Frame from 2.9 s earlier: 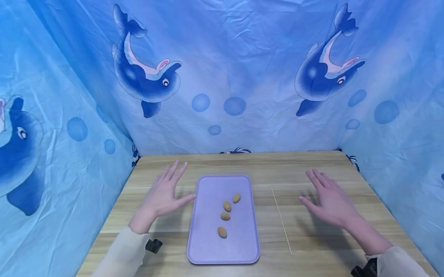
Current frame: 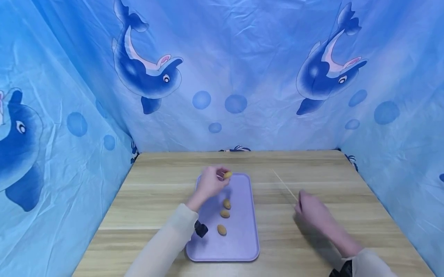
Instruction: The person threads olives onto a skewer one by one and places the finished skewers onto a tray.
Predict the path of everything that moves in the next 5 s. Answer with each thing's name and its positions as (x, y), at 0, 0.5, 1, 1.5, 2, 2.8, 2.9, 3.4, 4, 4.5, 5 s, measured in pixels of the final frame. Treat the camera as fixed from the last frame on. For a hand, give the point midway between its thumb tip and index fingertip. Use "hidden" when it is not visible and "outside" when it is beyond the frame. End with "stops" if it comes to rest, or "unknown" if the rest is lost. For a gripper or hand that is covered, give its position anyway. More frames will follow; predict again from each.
thin wooden skewer: (291, 193) (282, 171) (265, 172) (263, 174) (262, 176) (260, 177) (260, 178) (257, 178) stops
yellow-green olive: (228, 175) (222, 165) (224, 163) (224, 166) (225, 168) (227, 173) (227, 173) (228, 174) (227, 174) (228, 176) (231, 176)
left hand: (227, 177) (222, 167) (221, 166) (221, 167) (223, 170) (225, 174) (226, 176) (227, 176) (226, 177) (226, 178) (229, 178)
right hand: (299, 207) (297, 180) (286, 179) (282, 180) (281, 182) (276, 184) (277, 184) (275, 184) stops

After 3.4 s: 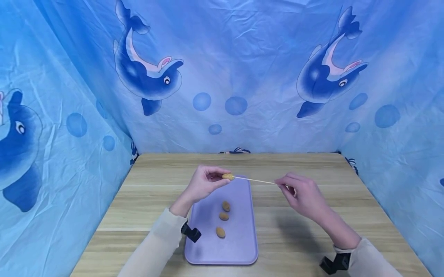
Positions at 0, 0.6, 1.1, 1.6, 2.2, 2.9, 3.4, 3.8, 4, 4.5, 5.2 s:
thin wooden skewer: (257, 181) (255, 180) (255, 181) (255, 181) (254, 181) (254, 181) (253, 181) (252, 180) (252, 180) (251, 180) (248, 177)
right hand: (274, 187) (271, 186) (271, 186) (273, 185) (271, 186) (271, 185) (270, 186) (269, 185) (268, 185) (267, 185) (265, 182)

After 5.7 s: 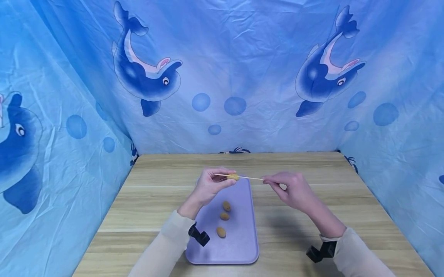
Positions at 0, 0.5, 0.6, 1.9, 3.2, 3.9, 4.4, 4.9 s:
thin wooden skewer: (246, 178) (246, 177) (246, 177) (244, 176) (243, 176) (236, 173) (240, 172) (237, 170)
right hand: (263, 183) (261, 183) (262, 183) (258, 180) (254, 179) (250, 178) (257, 180) (255, 177)

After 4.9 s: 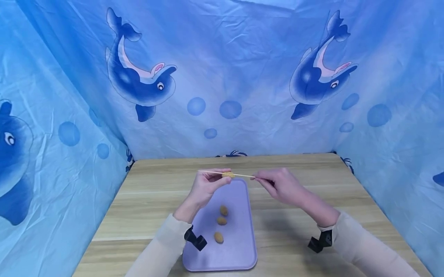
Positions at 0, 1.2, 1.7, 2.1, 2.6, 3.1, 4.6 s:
thin wooden skewer: (233, 174) (229, 174) (228, 174) (227, 175) (226, 177) (225, 177) (226, 174)

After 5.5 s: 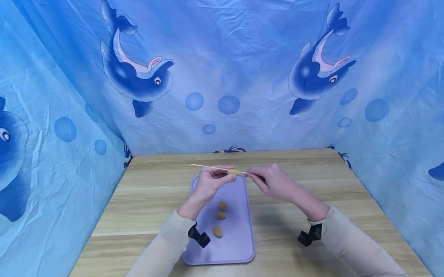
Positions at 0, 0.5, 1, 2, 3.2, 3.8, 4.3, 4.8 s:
thin wooden skewer: (225, 169) (235, 165) (251, 162) (256, 168) (251, 171) (249, 172) stops
yellow-green olive: (234, 172) (243, 168) (259, 166) (260, 171) (258, 174) (257, 176) stops
yellow-green olive: (223, 205) (223, 205) (223, 205) (222, 206) (213, 162) (215, 165) (217, 167) (218, 169)
left hand: (232, 174) (228, 175) (222, 189) (222, 208) (210, 162) (210, 165) (213, 168) (213, 170)
right hand: (244, 178) (252, 175) (270, 173) (274, 177) (270, 180) (268, 180) (264, 180) (263, 180)

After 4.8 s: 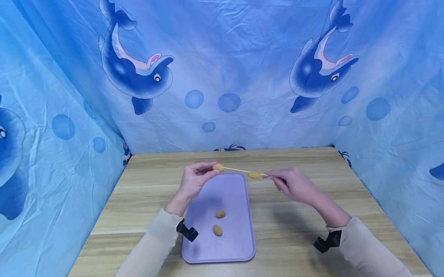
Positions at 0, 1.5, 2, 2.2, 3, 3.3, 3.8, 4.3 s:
thin wooden skewer: (247, 172) (243, 169) (240, 169) stops
yellow-green olive: (255, 175) (250, 172) (247, 172) stops
right hand: (263, 178) (258, 175) (256, 175) (255, 175) stops

